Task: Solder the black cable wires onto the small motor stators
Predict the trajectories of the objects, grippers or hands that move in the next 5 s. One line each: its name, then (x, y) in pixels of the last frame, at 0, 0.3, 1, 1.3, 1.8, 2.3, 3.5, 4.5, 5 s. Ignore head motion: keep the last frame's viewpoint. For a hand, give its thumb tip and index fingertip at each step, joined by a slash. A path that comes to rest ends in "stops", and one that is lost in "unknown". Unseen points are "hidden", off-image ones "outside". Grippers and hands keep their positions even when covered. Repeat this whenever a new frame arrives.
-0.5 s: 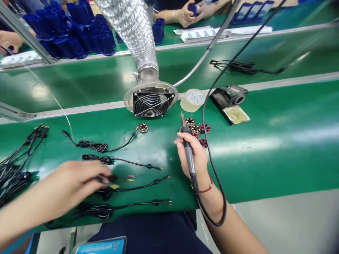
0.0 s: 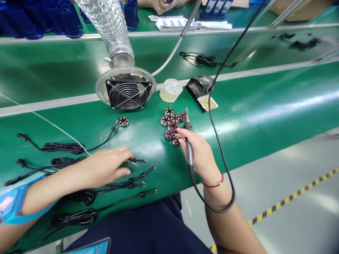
soldering iron: (189, 147) (167, 145) (148, 147) (150, 148) (155, 145) (155, 145) (163, 151) (158, 151) (184, 168)
red-wound stator: (170, 135) (159, 136) (140, 147) (140, 146) (143, 143) (145, 143) (148, 142) stops
thin silver solder wire: (53, 123) (55, 120) (66, 132) (62, 132) (64, 131) (63, 133) (71, 130) (68, 135) (75, 137)
left hand: (126, 172)/(131, 163) (134, 156)/(131, 160) (136, 144)/(129, 150) (135, 138)/(133, 144) (139, 140)/(135, 146) (135, 140)/(131, 142) (138, 151)/(133, 151) (138, 147)/(136, 151) (136, 143)/(135, 147)
right hand: (178, 140)/(173, 130) (160, 140)/(155, 132) (140, 151)/(135, 138) (140, 150)/(136, 138) (140, 150)/(142, 134) (143, 148)/(142, 133) (146, 147)/(152, 131) (146, 147)/(147, 134) (159, 156)/(163, 152)

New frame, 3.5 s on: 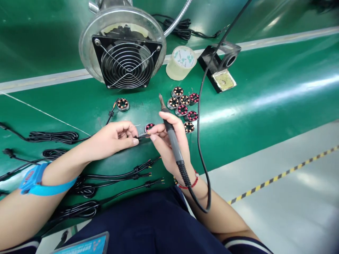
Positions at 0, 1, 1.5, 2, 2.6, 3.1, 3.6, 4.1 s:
soldering iron: (173, 140) (167, 140) (200, 160) (198, 159) (190, 152) (158, 132) (157, 136) (158, 136)
thin silver solder wire: (50, 116) (49, 123) (62, 125) (66, 126) (65, 125) (60, 123) (62, 116) (67, 111)
left hand: (141, 140)/(136, 141) (141, 135)/(138, 140) (138, 130)/(137, 135) (139, 129)/(138, 135) (139, 128)/(138, 134) (137, 127)/(137, 131) (138, 128)/(135, 129) (139, 131)/(139, 134)
right hand: (152, 136)/(159, 115) (150, 135)/(152, 120) (167, 146)/(172, 140) (166, 145)/(169, 140) (161, 138)/(161, 123) (146, 127)/(141, 112) (144, 131)/(139, 117) (145, 131)/(141, 115)

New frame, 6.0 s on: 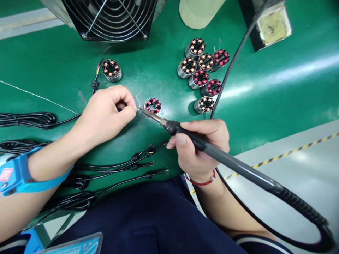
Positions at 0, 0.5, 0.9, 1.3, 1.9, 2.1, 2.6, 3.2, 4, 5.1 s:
soldering iron: (228, 160) (220, 142) (160, 118) (161, 113) (165, 122) (165, 122) (173, 122) (160, 126) (225, 167) (226, 167)
bundled black cable: (22, 146) (20, 147) (19, 148) (17, 148) (15, 149) (16, 149) (18, 149) (18, 149) (21, 148) (26, 147)
thin silver solder wire: (40, 97) (37, 96) (31, 94) (26, 98) (17, 82) (18, 81) (23, 85) (27, 92) (40, 95) (50, 97)
left hand: (130, 109)/(132, 114) (130, 110)/(133, 114) (130, 109)/(133, 114) (131, 108)/(132, 112) (134, 108)/(134, 114) (136, 112)/(135, 120) (136, 114)/(140, 120) (135, 112)/(135, 119) (137, 111)/(136, 119) (137, 110)/(137, 119)
right hand: (175, 137)/(179, 127) (168, 116)/(165, 92) (146, 111)/(132, 90) (148, 106)/(135, 87) (144, 112)/(134, 91) (145, 113)/(137, 89) (147, 110)/(136, 88) (146, 112)/(133, 99) (176, 137)/(182, 129) (175, 138)/(181, 129)

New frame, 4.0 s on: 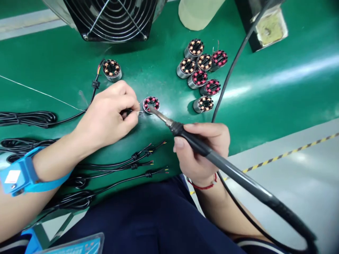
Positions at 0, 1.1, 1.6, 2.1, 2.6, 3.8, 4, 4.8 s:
soldering iron: (222, 164) (224, 163) (172, 124) (163, 117) (156, 115) (158, 109) (172, 105) (181, 84)
copper-wound stator: (112, 70) (112, 70) (112, 70) (112, 70) (112, 70) (112, 70) (105, 70) (9, 23)
red-wound stator: (151, 104) (151, 104) (150, 106) (143, 104) (145, 105) (126, 96) (120, 87) (47, 39)
bundled black cable: (28, 119) (28, 119) (28, 119) (28, 119) (28, 119) (28, 119) (28, 119) (45, 132)
bundled black cable: (22, 146) (27, 145) (23, 146) (12, 148) (14, 144) (15, 149) (9, 152) (46, 145)
thin silver solder wire: (42, 93) (51, 95) (44, 93) (25, 85) (12, 108) outside outside outside
left hand: (137, 110)/(136, 118) (137, 109)/(137, 118) (137, 110)/(137, 117) (138, 108)/(139, 113) (131, 106)/(125, 113) (109, 89)/(110, 98) (107, 77)/(103, 66) (67, 49)/(59, 46)
right hand: (175, 135)/(181, 127) (174, 136)/(180, 127) (153, 110)/(135, 97) (153, 108)/(139, 89) (146, 113)/(132, 87) (145, 100)/(137, 75) (159, 88)/(151, 67) (160, 66)/(151, 44)

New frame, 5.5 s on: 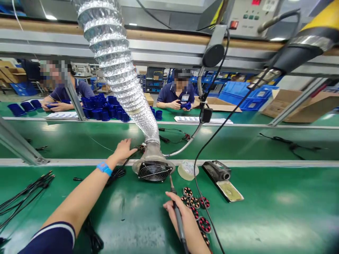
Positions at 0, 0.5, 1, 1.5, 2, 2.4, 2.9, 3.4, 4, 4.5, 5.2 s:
soldering iron: (179, 217) (186, 219) (191, 236) (175, 252) outside outside outside (189, 239) (207, 243) outside (165, 237)
copper-wound stator: (141, 147) (131, 156) stops
red-wound stator: (144, 150) (132, 161) stops
copper-wound stator: (204, 242) (204, 242) (204, 242) (204, 242) (204, 242) (204, 242) (204, 242) hidden hidden (203, 237) (156, 224)
bundled black cable: (117, 174) (113, 173) (102, 156) (102, 156) (102, 156) (102, 156) (102, 156) (102, 156) (102, 156) hidden hidden
bundled black cable: (112, 179) (110, 177) (104, 149) (104, 149) (104, 149) (104, 149) (104, 149) (104, 149) (104, 149) hidden hidden
bundled black cable: hidden hidden outside outside outside outside outside (86, 218) (93, 212) stops
bundled black cable: hidden hidden outside outside outside outside outside (76, 226) (79, 221) (83, 221) (83, 221)
thin silver solder wire: (101, 145) (73, 154) (67, 162) (108, 193) (81, 185) (47, 183) (47, 183) (47, 183) (105, 178) (111, 186) (112, 191)
left hand: (134, 150)/(131, 145) (104, 179)/(106, 171) (101, 180)/(99, 186) (164, 239)/(154, 250) (112, 236)/(113, 235) outside/(76, 241) outside (80, 225)/(91, 210) (132, 231)/(128, 239) (138, 242)/(135, 243) (152, 225)/(147, 228)
right hand: (169, 203)/(164, 194) (174, 203)/(170, 195) (175, 217)/(171, 203) (167, 237)/(157, 222) outside/(169, 243) (172, 251)/(164, 236) (173, 237)/(169, 224) (176, 220)/(174, 208) (191, 223)/(189, 209) (206, 246)/(196, 226) (159, 234)/(157, 211)

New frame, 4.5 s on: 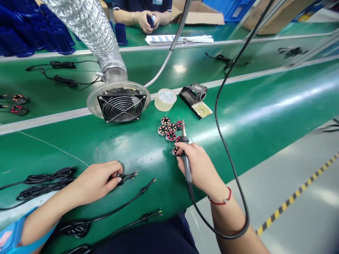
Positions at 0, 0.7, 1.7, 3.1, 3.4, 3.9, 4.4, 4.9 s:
soldering iron: (186, 161) (145, 164) (144, 165) (155, 167) (154, 168) (153, 169) (168, 171) (180, 181)
copper-wound stator: (177, 151) (135, 158) (135, 159) (138, 156) stops
thin silver solder wire: (53, 146) (51, 151) (72, 135) (57, 151) (61, 150) (55, 152) (51, 159) (64, 159)
left hand: (120, 178)/(118, 179) (131, 160)/(127, 164) (126, 154)/(128, 153) (130, 165)/(127, 169) (132, 163)/(125, 176) (133, 166)/(129, 171) (127, 161)/(126, 165) (127, 161)/(127, 164)
right hand: (180, 156)/(172, 146) (140, 164)/(134, 149) (136, 163)/(131, 150) (138, 163)/(140, 147) (136, 165)/(140, 147) (139, 162)/(139, 148) (147, 157)/(144, 143) (151, 169)/(152, 165)

